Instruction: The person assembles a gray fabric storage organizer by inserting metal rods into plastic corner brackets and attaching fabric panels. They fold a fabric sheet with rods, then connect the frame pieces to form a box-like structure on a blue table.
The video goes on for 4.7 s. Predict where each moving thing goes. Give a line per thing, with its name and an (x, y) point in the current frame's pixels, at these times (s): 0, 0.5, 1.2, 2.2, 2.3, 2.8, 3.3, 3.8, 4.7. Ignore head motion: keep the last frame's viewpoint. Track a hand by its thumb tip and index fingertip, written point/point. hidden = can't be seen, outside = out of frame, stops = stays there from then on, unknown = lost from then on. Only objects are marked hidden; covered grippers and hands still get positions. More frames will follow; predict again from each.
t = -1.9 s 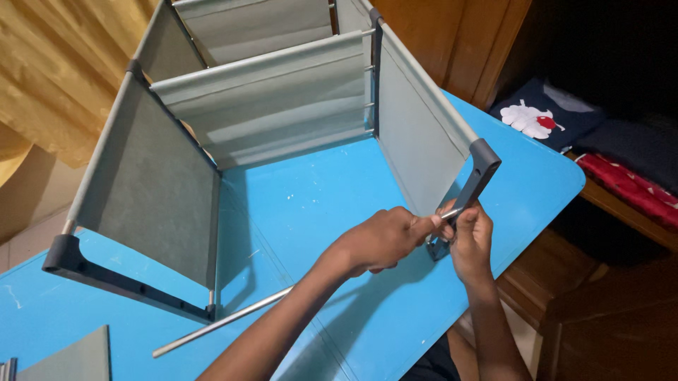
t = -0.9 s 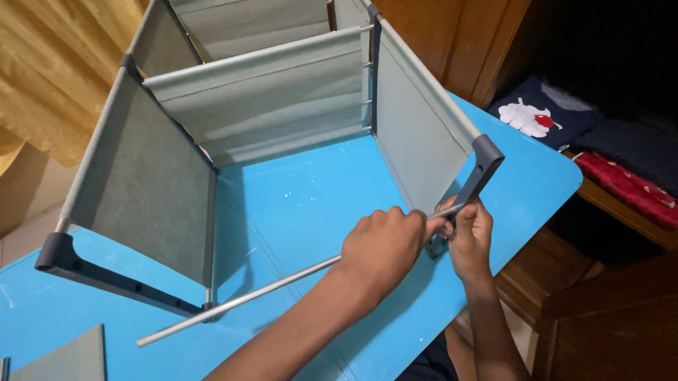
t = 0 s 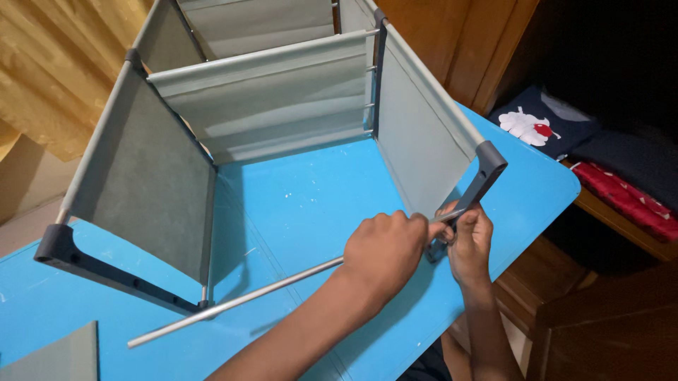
single metal rod: (309, 272) (312, 282) (314, 275) (311, 284) (292, 298) (316, 262) (313, 254) (309, 257) (323, 258)
left hand: (441, 230)/(408, 239) (440, 230)/(416, 251) (441, 231)/(410, 241) (442, 232)/(416, 248) (446, 225)/(416, 252) (433, 245)/(429, 227) (413, 239)/(400, 233) (404, 239)/(394, 227) (421, 222)/(406, 246)

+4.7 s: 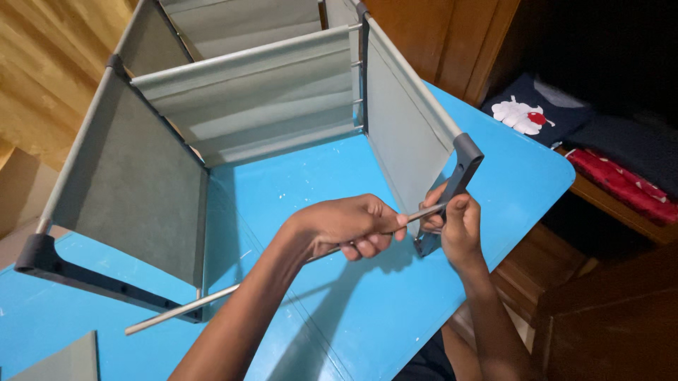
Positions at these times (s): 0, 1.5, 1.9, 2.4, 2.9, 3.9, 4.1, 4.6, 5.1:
single metal rod: (311, 258) (297, 267) (283, 258) (286, 255) (304, 253) (282, 253) (286, 275) (282, 253) (291, 288)
left hand: (408, 217)/(395, 242) (410, 227)/(391, 228) (413, 221)/(390, 238) (392, 227)/(392, 216) (392, 212)/(392, 238) (393, 228)/(364, 229) (396, 230)/(373, 237) (392, 229)/(364, 232) (404, 234)/(378, 244)
right hand: (463, 196)/(429, 205) (464, 196)/(430, 203) (458, 197)/(428, 204) (435, 200)/(429, 200) (431, 206)/(425, 212) (442, 201)/(428, 210) (436, 199)/(428, 212) (428, 198)/(434, 216) (435, 195)/(441, 216)

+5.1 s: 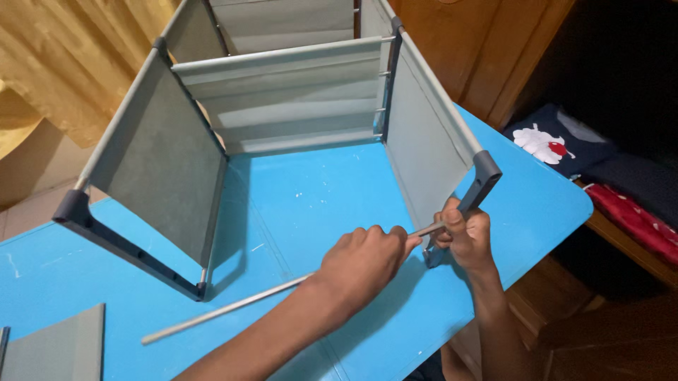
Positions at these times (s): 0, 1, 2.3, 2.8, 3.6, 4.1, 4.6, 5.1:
single metal rod: (301, 280) (294, 268) (302, 242) (298, 245) (307, 248) (205, 259) (250, 263) (271, 269)
left hand: (416, 243)/(389, 250) (409, 243)/(380, 246) (333, 229)/(344, 229) (336, 236)/(341, 234) (335, 238)/(336, 237) (255, 246)/(255, 239) (279, 252)/(282, 249) (301, 257)/(305, 255)
right hand: (451, 210)/(453, 231) (449, 216)/(451, 235) (478, 215)/(451, 215) (477, 218)/(451, 216) (476, 215)/(449, 214) (483, 215)/(456, 215) (487, 216)/(456, 215) (467, 216)/(447, 217)

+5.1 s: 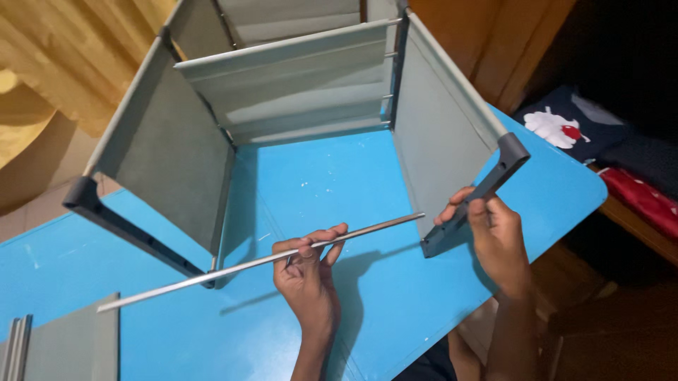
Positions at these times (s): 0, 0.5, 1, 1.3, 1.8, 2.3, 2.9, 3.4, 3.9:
single metal rod: (275, 257) (281, 258) (223, 275) (186, 288) (202, 259) (158, 311) (89, 347) (76, 364) (55, 365)
bunch of metal rods: (16, 357) (16, 357) (16, 357) (16, 357) (16, 357) (16, 357) (16, 357) (16, 357) outside
left hand: (305, 244)/(308, 242) (307, 247)/(311, 246) (200, 293)/(231, 263) (241, 289)/(236, 261) (219, 300)/(218, 287) (169, 369)/(158, 336) outside outside outside
right hand: (472, 200)/(452, 202) (459, 241)/(466, 237) (361, 269)/(358, 261) (331, 290)/(326, 280) (277, 354)/(278, 336) (179, 334)/(139, 320) (107, 316)/(94, 303) (83, 340)/(74, 324) (85, 357)/(60, 321)

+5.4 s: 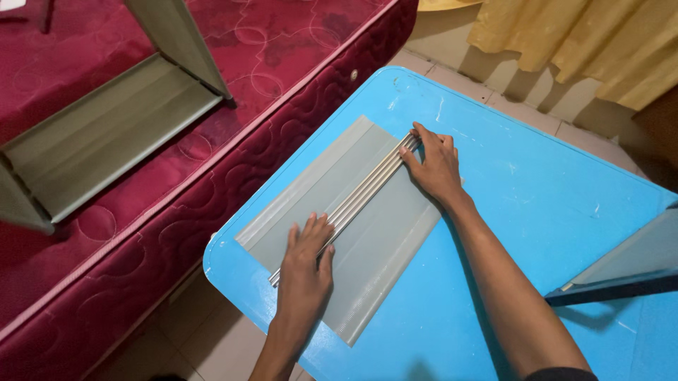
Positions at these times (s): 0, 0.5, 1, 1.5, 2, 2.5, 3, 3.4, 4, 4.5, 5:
bunch of metal rods: (350, 207) (346, 209) (350, 208) (350, 211) (359, 207) (359, 208) (347, 215) (357, 210) (361, 207) (359, 207) (298, 289)
gray fabric sheet: (352, 222) (352, 222) (352, 222) (352, 222) (352, 222) (352, 222) (352, 222) (352, 222) (352, 222) (359, 222) (347, 209)
left hand: (329, 247)/(333, 227) (248, 247)/(234, 226) (262, 237)/(246, 216) (264, 237)/(247, 219) (325, 246)/(302, 217) (329, 252)/(330, 234) (331, 255)/(330, 233) (325, 241)/(326, 225) (341, 247)/(337, 220) (339, 246)/(341, 224) (273, 200)/(285, 191)
right hand: (403, 152)/(415, 124) (414, 136)/(418, 120) (418, 137)/(417, 128) (414, 140)/(414, 128) (400, 157)/(406, 139) (383, 174)/(384, 152) (349, 231)/(347, 202) (372, 234)/(359, 219) (417, 285)/(403, 253) (426, 225)/(403, 220) (372, 174)/(356, 175)

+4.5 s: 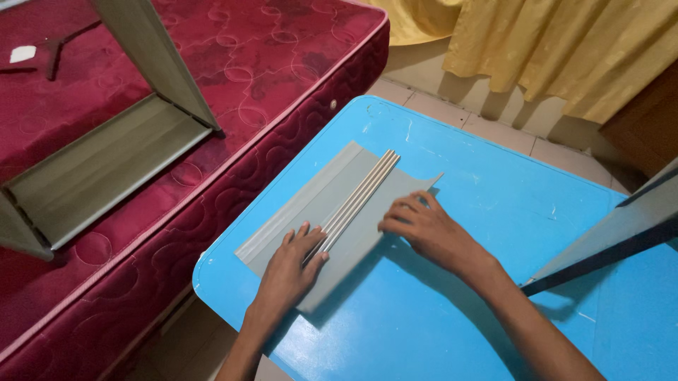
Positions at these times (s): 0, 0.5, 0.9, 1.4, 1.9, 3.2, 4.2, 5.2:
bunch of metal rods: (341, 217) (283, 292) (283, 292) (283, 292) (283, 292) (283, 292) hidden hidden
gray fabric sheet: (341, 231) (331, 221) (325, 218) (322, 218) (321, 219) (315, 218) (363, 213) (359, 241)
left hand: (326, 255)/(327, 235) (259, 213)/(271, 206) (298, 232)/(284, 210) (284, 222)/(275, 213) (284, 217)/(281, 213) (275, 199)/(272, 195) (341, 256)/(339, 250) (335, 227)/(332, 218)
right hand: (405, 231)/(383, 227) (351, 186)/(337, 189) (322, 188)/(315, 185) (316, 186)/(313, 180) (316, 188)/(314, 182) (333, 238)/(337, 220) (366, 239)/(356, 222) (376, 259)/(365, 245)

